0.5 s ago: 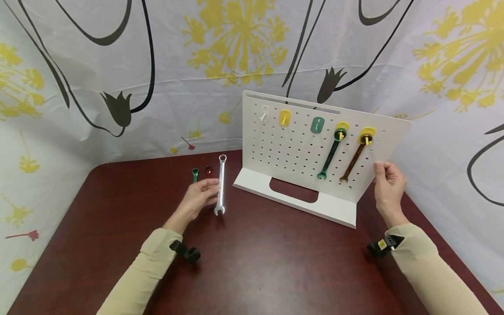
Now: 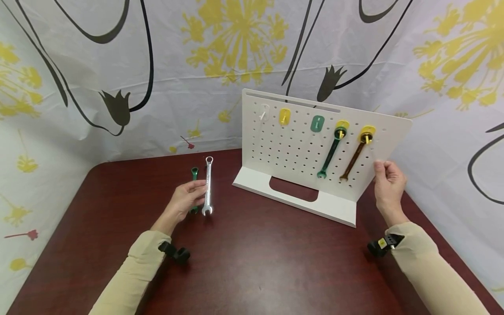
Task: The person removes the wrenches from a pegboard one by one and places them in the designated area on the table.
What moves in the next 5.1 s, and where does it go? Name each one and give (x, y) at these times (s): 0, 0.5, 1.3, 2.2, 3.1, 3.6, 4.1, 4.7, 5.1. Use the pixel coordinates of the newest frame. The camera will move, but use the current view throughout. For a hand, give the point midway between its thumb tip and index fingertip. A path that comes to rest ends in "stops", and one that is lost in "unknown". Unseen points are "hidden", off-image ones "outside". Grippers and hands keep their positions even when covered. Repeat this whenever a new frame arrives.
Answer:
silver wrench: (208, 186) (194, 188) (181, 189) stops
left hand: (211, 185) (197, 187) (185, 189) (184, 190) stops

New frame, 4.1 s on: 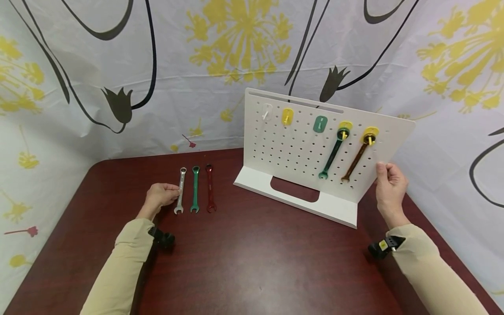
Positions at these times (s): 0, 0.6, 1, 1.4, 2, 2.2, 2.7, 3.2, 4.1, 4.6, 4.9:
left hand: (185, 191) (184, 191) (184, 191) (182, 186) (217, 173) (230, 171) (268, 169) (295, 170) (326, 164) (332, 161) (335, 159)

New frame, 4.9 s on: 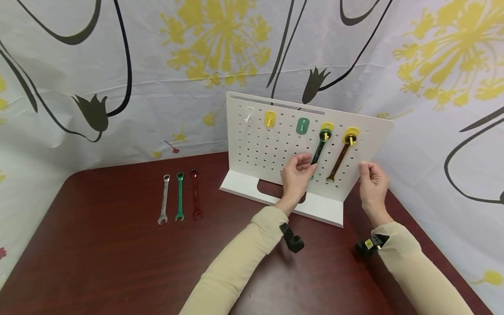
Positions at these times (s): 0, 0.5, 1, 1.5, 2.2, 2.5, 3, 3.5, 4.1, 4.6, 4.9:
large green wrench: (317, 156) (317, 156) (317, 156) (318, 157) (321, 157) (322, 158) (322, 159) (322, 164) (322, 168) (321, 172) (320, 175)
left hand: (319, 160) (319, 161) (319, 161) (320, 163) (323, 164) (324, 165) (325, 166) (325, 169) (325, 175) (324, 178) (323, 179)

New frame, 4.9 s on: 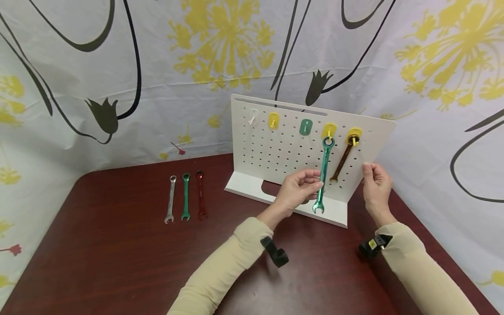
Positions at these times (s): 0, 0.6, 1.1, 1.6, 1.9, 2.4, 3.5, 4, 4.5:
large green wrench: (324, 175) (325, 176) (326, 174) (311, 175) (299, 179) (280, 185) (234, 193) (211, 197) (191, 199)
left hand: (327, 180) (328, 179) (329, 178) (315, 180) (304, 183) (285, 188) (239, 195) (215, 198) (195, 200)

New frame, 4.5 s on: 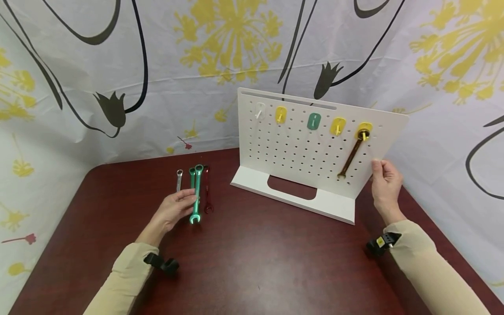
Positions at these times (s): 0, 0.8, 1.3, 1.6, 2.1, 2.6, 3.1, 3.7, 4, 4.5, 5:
large green wrench: (197, 193) (174, 195) (167, 194) (165, 193) stops
left hand: (201, 194) (179, 194) (173, 193) (169, 194) (166, 194) stops

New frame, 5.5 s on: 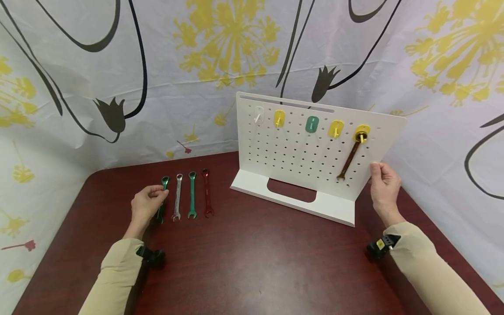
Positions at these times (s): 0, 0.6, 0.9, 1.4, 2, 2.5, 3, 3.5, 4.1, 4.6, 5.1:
left hand: (170, 189) (223, 180) (254, 180) (296, 179) (324, 176) (337, 172) (344, 169) (351, 165) (354, 164) (359, 164) (363, 165)

